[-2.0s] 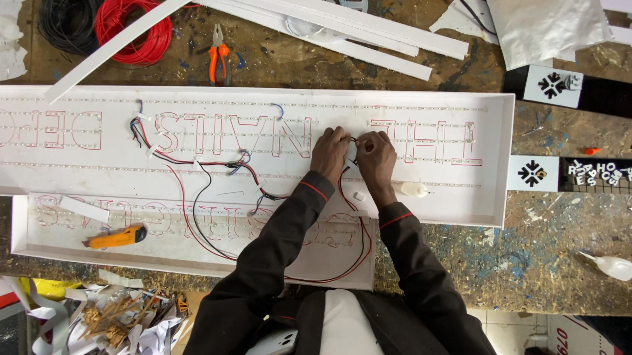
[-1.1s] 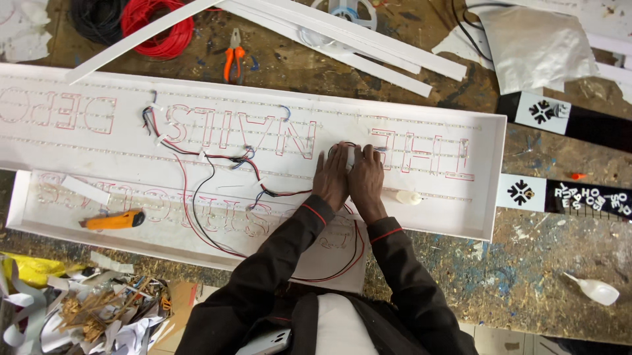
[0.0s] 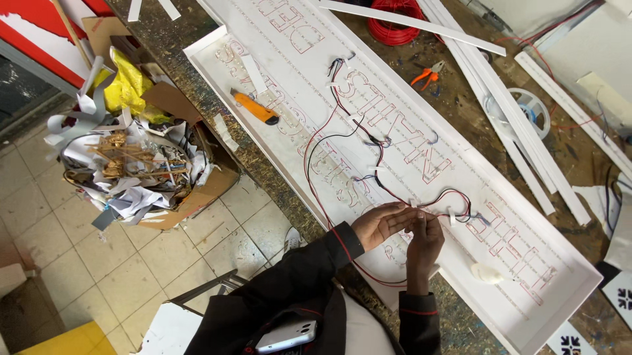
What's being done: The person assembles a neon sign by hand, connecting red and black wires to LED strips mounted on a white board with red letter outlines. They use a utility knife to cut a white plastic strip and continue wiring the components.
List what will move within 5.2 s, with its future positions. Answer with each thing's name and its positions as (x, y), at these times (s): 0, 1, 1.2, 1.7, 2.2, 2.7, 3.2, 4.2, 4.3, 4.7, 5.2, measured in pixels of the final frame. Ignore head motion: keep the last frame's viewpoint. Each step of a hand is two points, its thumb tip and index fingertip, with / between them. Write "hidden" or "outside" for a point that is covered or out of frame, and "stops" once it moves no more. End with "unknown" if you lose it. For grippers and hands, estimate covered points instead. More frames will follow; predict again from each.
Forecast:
orange utility knife: (256, 107) (261, 110) (282, 127) (324, 201) (302, 206) (279, 183) (277, 183) (276, 183) (275, 182) (276, 183) (281, 188)
short white plastic strip: (254, 74) (257, 68) (267, 78) (264, 182) (281, 190) (273, 179) (279, 180) (277, 182) (279, 181) (280, 182) (280, 187)
left hand: (405, 208)/(407, 204) (273, 76)/(252, 63) (276, 89)/(254, 69) (250, 155)/(248, 161) (258, 173)/(252, 177) (253, 167)/(262, 175) (263, 169)/(269, 177) (264, 173)/(272, 186) (266, 173)/(274, 183) (264, 173)/(267, 181) (259, 169)/(263, 178)
right hand: (424, 213)/(414, 216) (258, 117)/(260, 101) (280, 139)/(289, 130) (323, 201)/(316, 198) (303, 217)/(305, 207) (272, 190)/(282, 184) (275, 192)/(283, 185) (274, 192)/(283, 188) (274, 192)/(282, 189) (276, 192)/(283, 191) (280, 199)/(289, 193)

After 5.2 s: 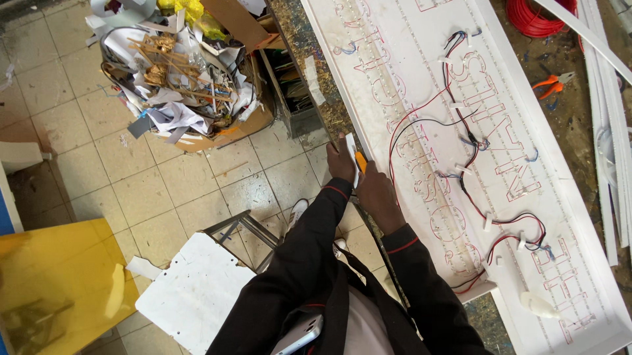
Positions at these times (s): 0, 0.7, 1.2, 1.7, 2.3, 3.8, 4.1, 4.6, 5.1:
orange utility knife: (360, 162) (373, 200) (359, 155) (355, 156) (357, 156) (393, 163) (395, 153) stops
short white plastic strip: (353, 158) (354, 158) (348, 151) (346, 149) (346, 148) (344, 151) (314, 134) (354, 81) (354, 81)
small thin white plastic piece: hidden hidden hidden hidden hidden hidden (359, 151) (354, 158) (463, 200)
left hand: (341, 134)/(333, 142) (341, 133)/(333, 141) (341, 136)/(333, 143) (341, 135)/(331, 142) (341, 135)/(338, 145) (353, 142)/(328, 141) (326, 131)/(312, 123) (363, 54)/(346, 38) (451, 193)/(457, 197)
right hand: (361, 174)/(368, 169) (374, 213)/(380, 208) (358, 166)/(364, 167) (353, 169)/(360, 167) (357, 167)/(363, 164) (396, 174)/(401, 170) (360, 165)/(362, 171) (351, 166)/(356, 170) (459, 198)/(459, 197)

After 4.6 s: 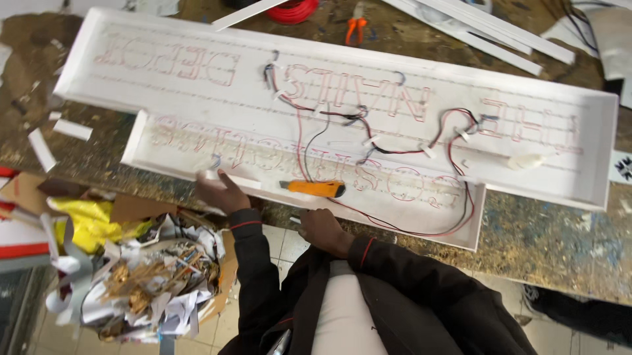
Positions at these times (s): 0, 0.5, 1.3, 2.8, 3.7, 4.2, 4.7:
small thin white plastic piece: (296, 220) (383, 166) (434, 169) (439, 106) (438, 109) stops
small translucent glue bottle: (525, 161) (525, 161) (525, 161) (484, 101) (487, 108) (490, 110) (514, 101)
left hand: (214, 169)/(194, 172) (371, 170)/(378, 167) (423, 171)/(429, 162) (433, 113)/(435, 98) (432, 116)/(439, 102) (434, 116)/(442, 101) (434, 106)/(445, 103)
right hand: (301, 226)/(307, 224) (378, 169)/(378, 167) (438, 170)/(435, 165) (480, 94)/(484, 92) (482, 100)/(485, 100) (483, 103)/(486, 102) (512, 103)/(531, 98)

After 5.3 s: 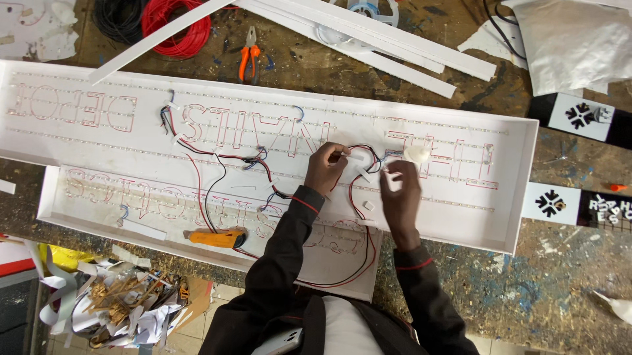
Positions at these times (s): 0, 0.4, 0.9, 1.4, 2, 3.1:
small thin white plastic piece: (353, 157) (338, 133) (353, 148) (358, 153) stops
red and black sign wiring: (359, 146) (346, 154) (363, 149) (366, 149) stops
left hand: (343, 158)/(349, 153) (338, 137)/(342, 129) (357, 144)/(355, 144) (359, 150)/(354, 147) (357, 150)/(352, 145) (355, 147)/(353, 151)
right hand: (384, 172)/(388, 165) (356, 153)/(357, 152) (354, 154)/(355, 153) (369, 168)/(369, 166) (358, 167)/(353, 159) (357, 163)/(353, 164)

